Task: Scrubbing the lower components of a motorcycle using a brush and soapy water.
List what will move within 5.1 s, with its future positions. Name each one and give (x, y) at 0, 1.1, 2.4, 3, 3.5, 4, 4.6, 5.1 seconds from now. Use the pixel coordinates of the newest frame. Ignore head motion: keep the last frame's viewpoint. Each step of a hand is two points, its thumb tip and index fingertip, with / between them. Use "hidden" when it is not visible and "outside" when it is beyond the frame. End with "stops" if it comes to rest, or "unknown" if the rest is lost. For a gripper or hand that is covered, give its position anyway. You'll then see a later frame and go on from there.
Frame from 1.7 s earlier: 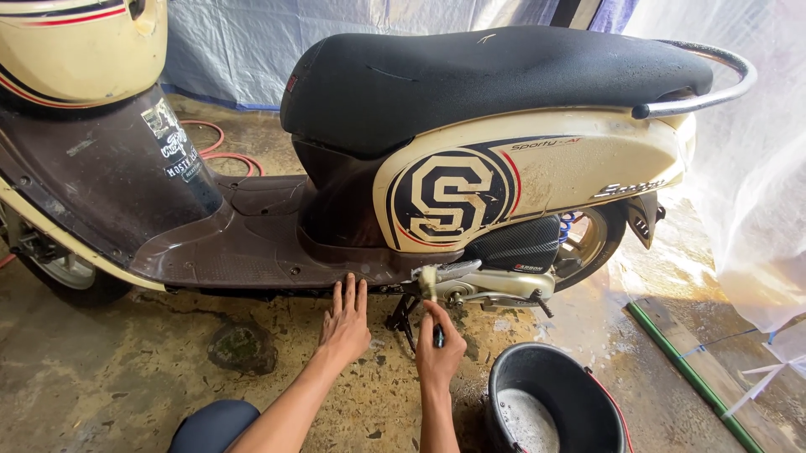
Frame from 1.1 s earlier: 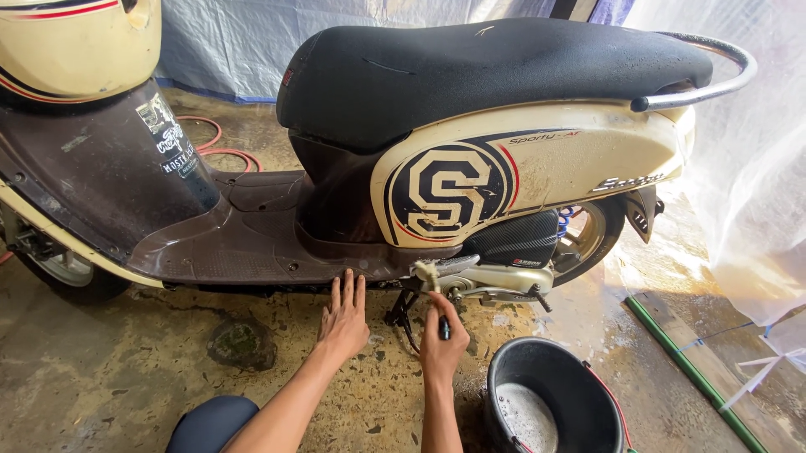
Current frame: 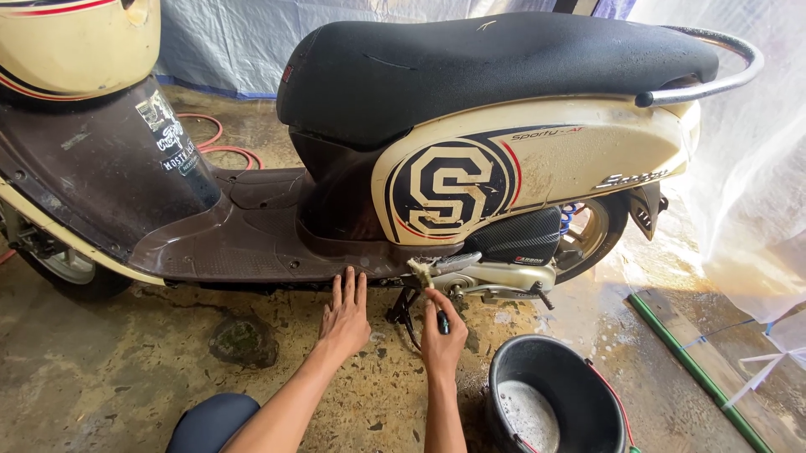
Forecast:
small black-handled paintbrush: (433, 296) (450, 293) (431, 297) (436, 299) (434, 299) stops
right hand: (427, 305)/(427, 291) (454, 300)/(457, 289) (431, 304)/(429, 292) (432, 308)/(431, 297) (427, 309)/(429, 294) stops

